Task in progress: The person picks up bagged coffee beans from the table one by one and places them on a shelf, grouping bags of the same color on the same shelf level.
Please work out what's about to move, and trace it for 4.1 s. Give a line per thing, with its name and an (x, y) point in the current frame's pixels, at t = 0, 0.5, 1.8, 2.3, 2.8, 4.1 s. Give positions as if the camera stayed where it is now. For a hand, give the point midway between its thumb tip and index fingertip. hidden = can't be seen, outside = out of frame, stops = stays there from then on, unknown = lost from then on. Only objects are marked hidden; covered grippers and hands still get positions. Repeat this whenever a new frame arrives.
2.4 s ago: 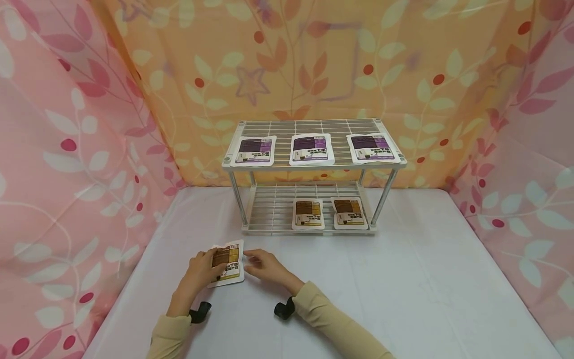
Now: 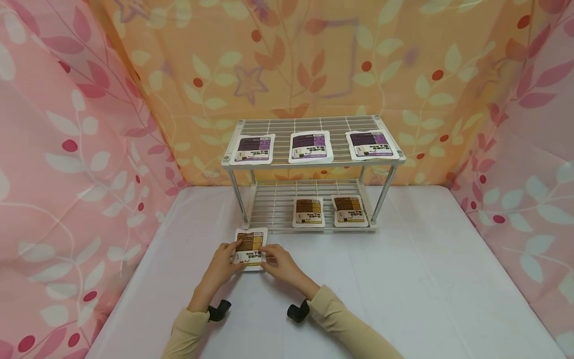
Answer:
brown and yellow coffee bean bag: (250, 249) (258, 245) (265, 226) (267, 221) (268, 215) (269, 212)
left hand: (241, 253) (249, 250) (258, 236) (260, 230) (264, 226) (270, 222)
right hand: (258, 257) (265, 254) (273, 237) (275, 231) (277, 225) (278, 221)

